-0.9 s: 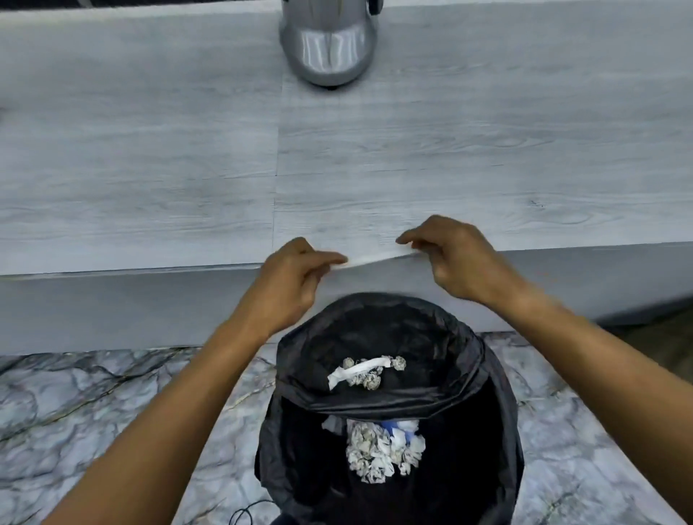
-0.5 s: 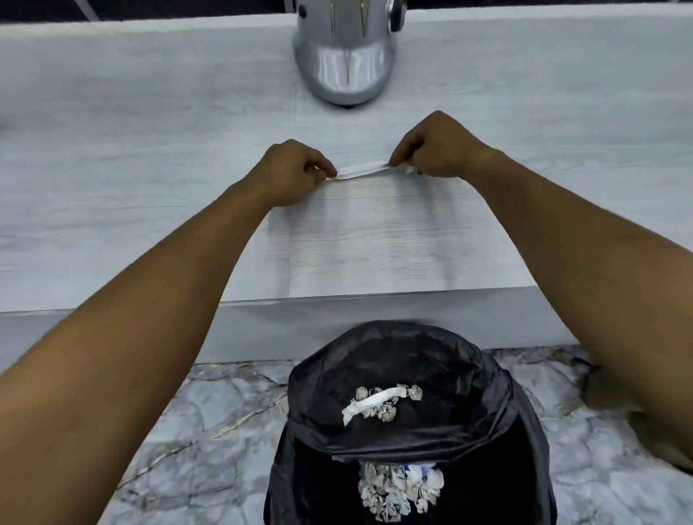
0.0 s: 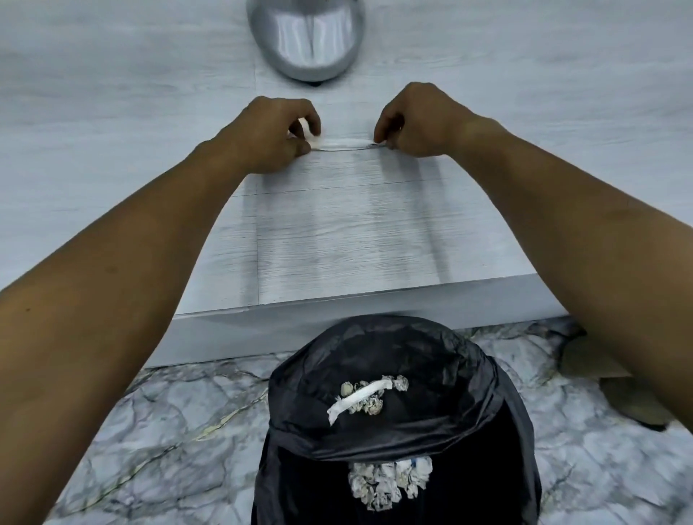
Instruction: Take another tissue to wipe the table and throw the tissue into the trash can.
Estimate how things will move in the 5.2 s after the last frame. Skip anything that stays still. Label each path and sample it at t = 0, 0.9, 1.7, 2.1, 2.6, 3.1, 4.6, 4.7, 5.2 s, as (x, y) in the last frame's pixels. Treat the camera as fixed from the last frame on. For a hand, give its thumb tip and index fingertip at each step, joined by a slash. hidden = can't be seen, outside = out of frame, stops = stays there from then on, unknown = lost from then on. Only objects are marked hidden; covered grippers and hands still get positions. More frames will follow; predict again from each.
folded white tissue: (344, 144) (432, 313) (557, 184) (432, 274) (401, 108) (404, 50) (217, 89) (196, 75) (263, 156)
left hand: (307, 146)/(319, 135) (409, 319)/(412, 321) (512, 154)/(534, 160) (369, 268)/(404, 264) (353, 103)/(368, 96) (361, 55)/(369, 49) (165, 91)/(185, 83) (139, 77)/(162, 68) (231, 167)/(228, 172)
right hand: (400, 140)/(379, 142) (484, 297)/(451, 299) (603, 212)/(583, 200) (492, 307)/(464, 296) (461, 109)/(432, 104) (441, 40)/(416, 38) (273, 86)/(245, 81) (252, 70)/(224, 69) (298, 144)/(302, 148)

